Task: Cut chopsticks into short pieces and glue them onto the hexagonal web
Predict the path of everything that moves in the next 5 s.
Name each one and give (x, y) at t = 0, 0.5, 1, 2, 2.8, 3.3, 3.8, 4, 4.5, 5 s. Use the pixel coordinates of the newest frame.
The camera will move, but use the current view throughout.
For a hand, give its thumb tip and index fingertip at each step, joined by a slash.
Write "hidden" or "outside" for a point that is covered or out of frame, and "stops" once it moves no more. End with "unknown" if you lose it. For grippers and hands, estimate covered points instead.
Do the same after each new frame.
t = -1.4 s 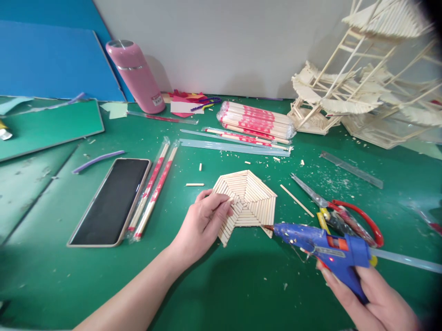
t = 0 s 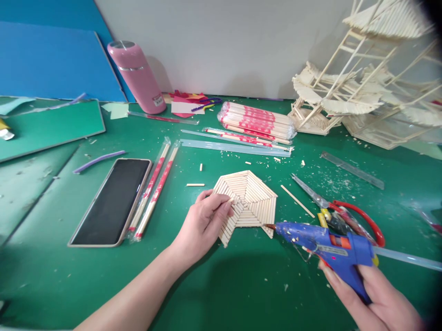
blue hot glue gun: hidden (352, 201) (351, 194) (349, 182) stops
left hand: (230, 206)/(237, 211) (231, 206)/(238, 211) (228, 210)/(236, 206) (220, 215)/(234, 210) (227, 214)/(237, 216) (229, 217)/(237, 217) (237, 228)/(241, 226) (240, 228)/(243, 231) stops

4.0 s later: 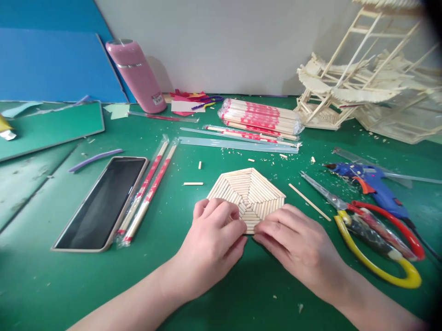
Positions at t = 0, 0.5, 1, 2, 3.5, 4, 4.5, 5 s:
short chopstick piece: (249, 234) (258, 232) (256, 232) (257, 231) hidden hidden hidden hidden
left hand: (242, 233)/(246, 236) (240, 231)/(245, 239) (240, 229)/(246, 236) (239, 230)/(246, 237) (259, 236)/(265, 237) (265, 229)/(269, 238) (266, 225)/(271, 237) (263, 231)/(266, 235)
right hand: (262, 235)/(255, 234) (278, 232)/(276, 239) (274, 232)/(277, 240) (278, 232)/(276, 238) (280, 226)/(278, 233) (280, 224)/(279, 231) (281, 227)/(279, 233) (278, 226)/(277, 233)

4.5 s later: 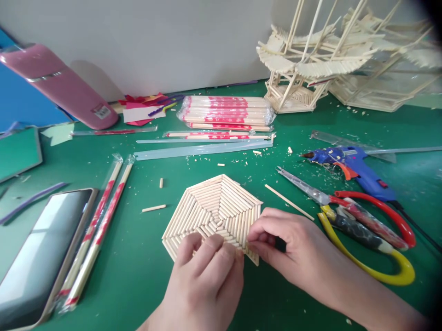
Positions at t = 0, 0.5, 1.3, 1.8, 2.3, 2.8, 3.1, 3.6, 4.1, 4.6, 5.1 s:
left hand: (237, 252)/(245, 265) (235, 259)/(241, 261) (211, 267)/(219, 266) (206, 267)/(218, 263) (205, 266)/(217, 265) (205, 268)/(218, 266) (226, 274)/(235, 263) (236, 275)/(250, 263) (237, 276)/(251, 263) (165, 245)/(177, 237) (221, 274)/(228, 266)
right hand: (259, 244)/(256, 256) (255, 244)/(255, 255) (251, 250)/(254, 257) (251, 250)/(254, 261) (249, 250)/(252, 259) (250, 248)/(253, 258) (251, 246)/(253, 256) (254, 244)/(255, 256) (256, 243)/(254, 254) (251, 247)/(255, 258) (251, 244)/(254, 254)

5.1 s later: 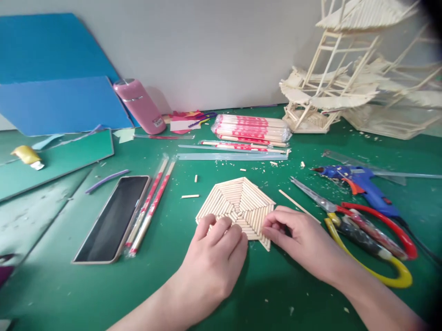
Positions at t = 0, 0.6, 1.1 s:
right hand: (265, 230)/(267, 238) (269, 226)/(268, 236) (272, 223)/(269, 229)

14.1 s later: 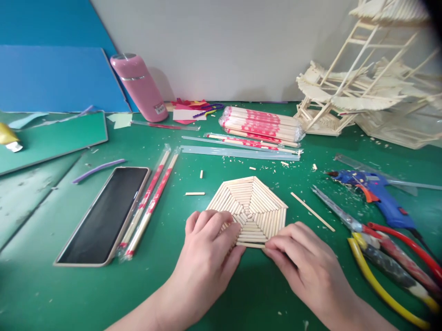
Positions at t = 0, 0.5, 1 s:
right hand: (274, 248)/(269, 254) (275, 247)/(274, 246) (275, 245)/(276, 244)

